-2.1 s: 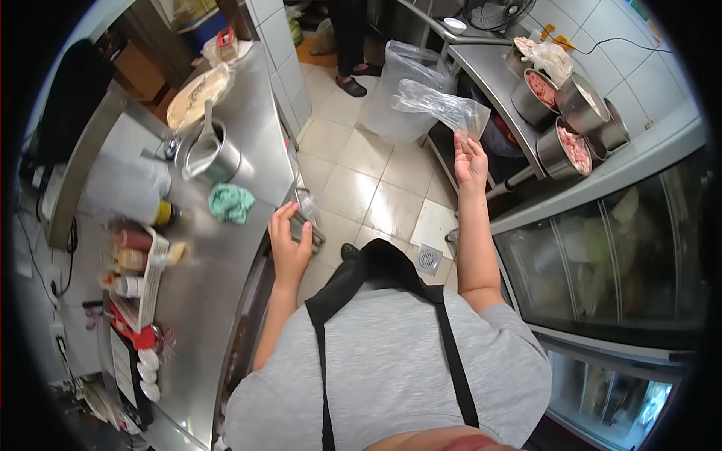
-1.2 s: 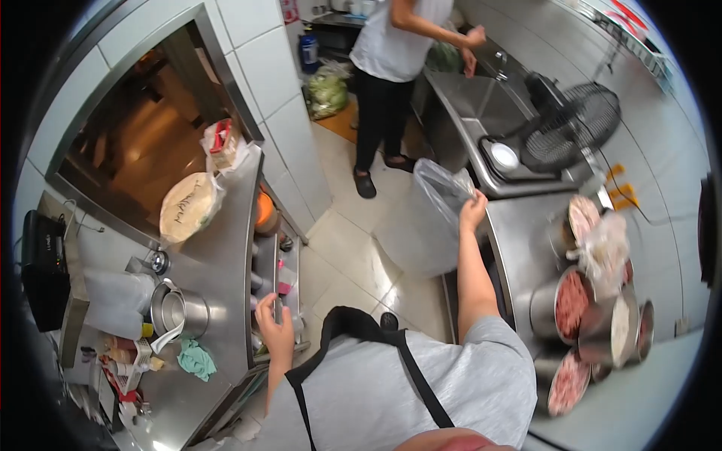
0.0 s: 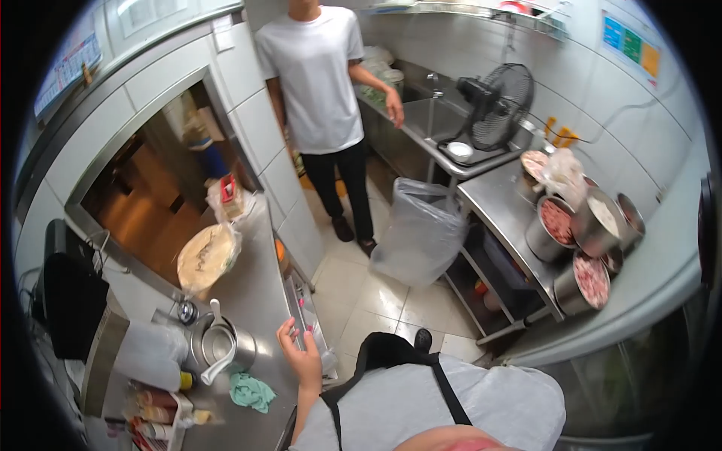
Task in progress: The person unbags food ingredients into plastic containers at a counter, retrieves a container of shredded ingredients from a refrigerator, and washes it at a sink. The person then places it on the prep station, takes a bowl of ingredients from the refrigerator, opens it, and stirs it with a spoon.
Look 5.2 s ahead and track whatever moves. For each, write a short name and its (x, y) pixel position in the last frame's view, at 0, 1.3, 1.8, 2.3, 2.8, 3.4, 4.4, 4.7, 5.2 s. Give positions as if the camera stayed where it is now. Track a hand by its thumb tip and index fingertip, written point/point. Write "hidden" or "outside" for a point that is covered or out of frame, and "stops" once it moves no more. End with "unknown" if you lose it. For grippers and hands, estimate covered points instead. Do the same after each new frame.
left hand: (306, 333)/(293, 319) outside outside unknown
right hand: (475, 373)/(476, 372) outside outside unknown

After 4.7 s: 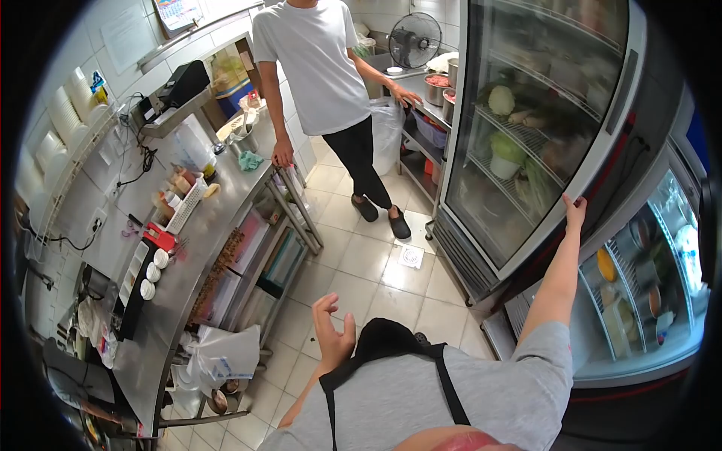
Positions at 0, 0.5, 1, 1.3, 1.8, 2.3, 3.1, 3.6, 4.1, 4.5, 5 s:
left hand: (349, 314)/(337, 296) (356, 314)/(349, 300) (341, 374)/(336, 375) (342, 366)/(337, 371) (340, 359)/(335, 367) (336, 360)/(335, 368) (317, 408)/(321, 415) (317, 347)/(321, 348) (329, 383)/(330, 388) (329, 373)/(330, 378) (330, 386)/(331, 391)

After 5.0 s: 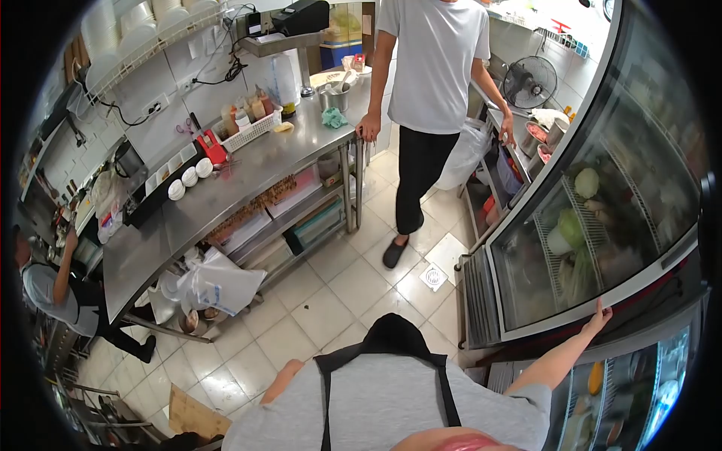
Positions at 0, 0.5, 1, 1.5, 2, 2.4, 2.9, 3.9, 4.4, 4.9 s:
glass refrigerator door: (607, 209) (605, 219) (563, 245) (529, 179) (531, 147) (528, 144) (524, 136) (496, 132) (498, 114) (513, 103)
pale cut cabbage: (587, 183) (587, 183) (587, 183) (587, 183) (587, 183) (588, 183) (588, 179) (539, 256) (561, 267) (562, 261)
left hand: (308, 362)/(305, 367) (326, 336)/(326, 339) (405, 323)/(406, 317) (466, 279)/(464, 254) (489, 219)/(468, 200) (485, 217)/(464, 203) (482, 210)/(463, 194) (441, 146)/(430, 132) (434, 130)/(426, 123) (430, 123)/(414, 115)
right hand: (600, 296)/(607, 301) (592, 299)/(598, 305) (524, 312)/(534, 306) (507, 303)/(509, 301) (536, 298)/(539, 295) (586, 182)/(601, 182) (582, 177)/(604, 177) (551, 248)/(544, 250) (553, 276)/(567, 254) (551, 273)/(566, 251)

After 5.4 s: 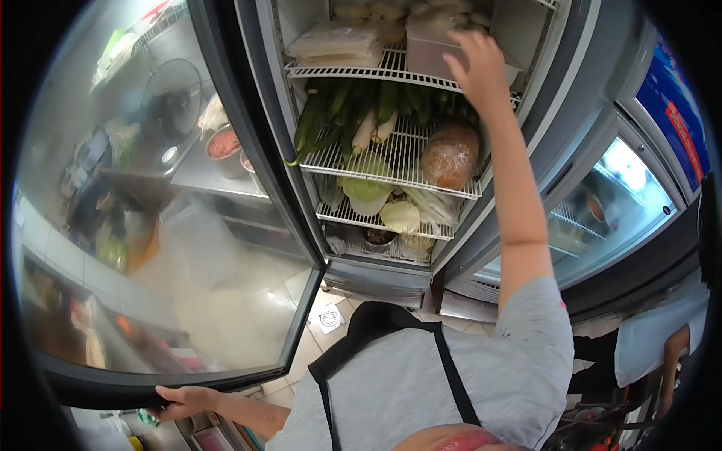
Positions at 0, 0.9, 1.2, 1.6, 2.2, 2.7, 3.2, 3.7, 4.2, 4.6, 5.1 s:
glass refrigerator door: (158, 220) (144, 226) (143, 227) (138, 240) (141, 224) (146, 224) (157, 214) (160, 298) (160, 298) (207, 373) (169, 318)
translucent lidded food box: (435, 51) (440, 47) (436, 35) (322, 17) (326, 15) (326, 15) (326, 15) hidden hidden hidden hidden
white tub of yellow shreds: (498, 71) (498, 71) (498, 71) (498, 71) (498, 71) (488, 64) (460, 74) (347, 274) (306, 388) outside outside
left hand: (155, 385)/(146, 400) (157, 389)/(145, 401) (156, 389)/(145, 401) (156, 390)/(144, 401) (158, 389)/(146, 401) (159, 391)/(147, 404) (186, 387)/(168, 400) (337, 309)/(289, 240) (321, 407)/(252, 387) outside outside
right hand: (445, 56)/(444, 37) (458, 50)/(457, 31) (454, 32)/(455, 22) outside (351, 65)/(348, 38) (497, 67)/(500, 57) (504, 98)/(506, 86) (404, 294)/(400, 291) (341, 342)/(331, 349) (252, 427)/(250, 432) (207, 399)/(204, 393)

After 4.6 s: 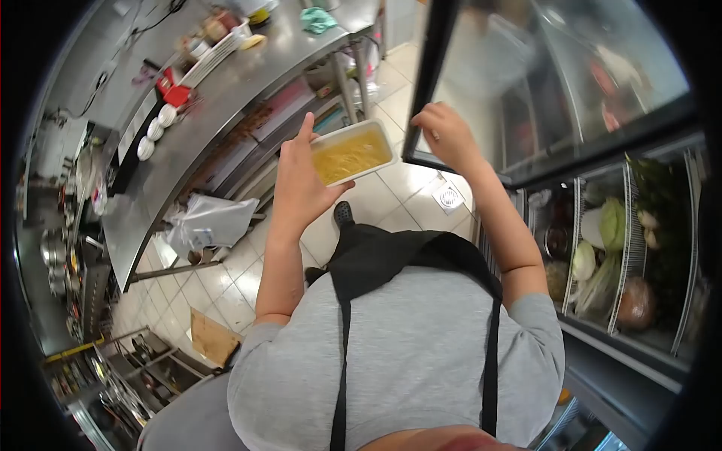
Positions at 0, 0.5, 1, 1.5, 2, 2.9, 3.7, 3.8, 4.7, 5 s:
glass refrigerator door: (541, 85) (526, 42) (497, 53) (601, 282) (601, 282) hidden hidden hidden hidden hidden
white tub of yellow shreds: (350, 154) (244, 89) (312, 18) (452, 5) outside outside outside outside outside outside
left hand: (349, 181)/(310, 113) (250, 110)/(220, 70) (316, 42)/(303, 3) (450, 28)/outside (483, 16)/outside outside outside outside outside outside
right hand: (426, 125)/(420, 122) (391, 76)/(395, 74) (390, 85)/(408, 88) (474, 20)/(475, 18) (497, 13)/(496, 12) outside outside outside outside outside

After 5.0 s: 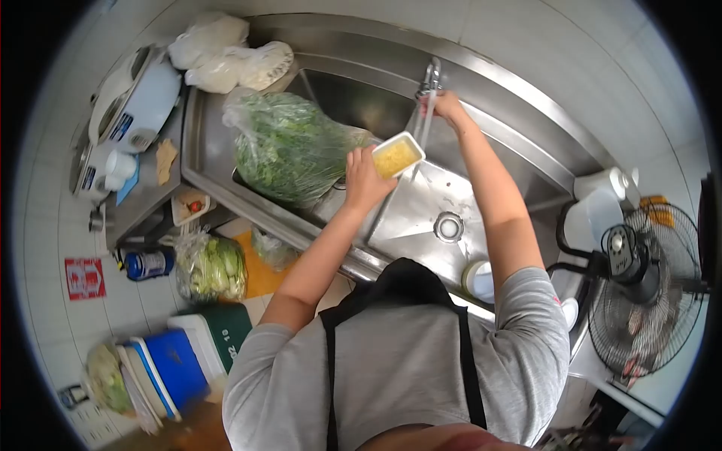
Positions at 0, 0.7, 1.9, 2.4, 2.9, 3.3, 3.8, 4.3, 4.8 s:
white tub of yellow shreds: (395, 157) (423, 116) (427, 119) (426, 114) (449, 130) (451, 139) (465, 152) (421, 116) (422, 114)
left hand: (390, 174)/(374, 143) (427, 131)/(409, 101) (423, 132)/(414, 99) (427, 131)/(413, 97) (441, 135)/(434, 108) (460, 156)/(472, 149) (470, 177)/(478, 171) (425, 132)/(409, 98) (423, 131)/(406, 98)
right hand: (421, 96)/(419, 98) (427, 114)/(428, 112) (410, 123)/(412, 118) (430, 114)/(430, 114) (433, 116)/(436, 120) (447, 134)/(447, 138) (446, 142)/(445, 146) (422, 118)/(426, 115) (424, 109)/(419, 107)

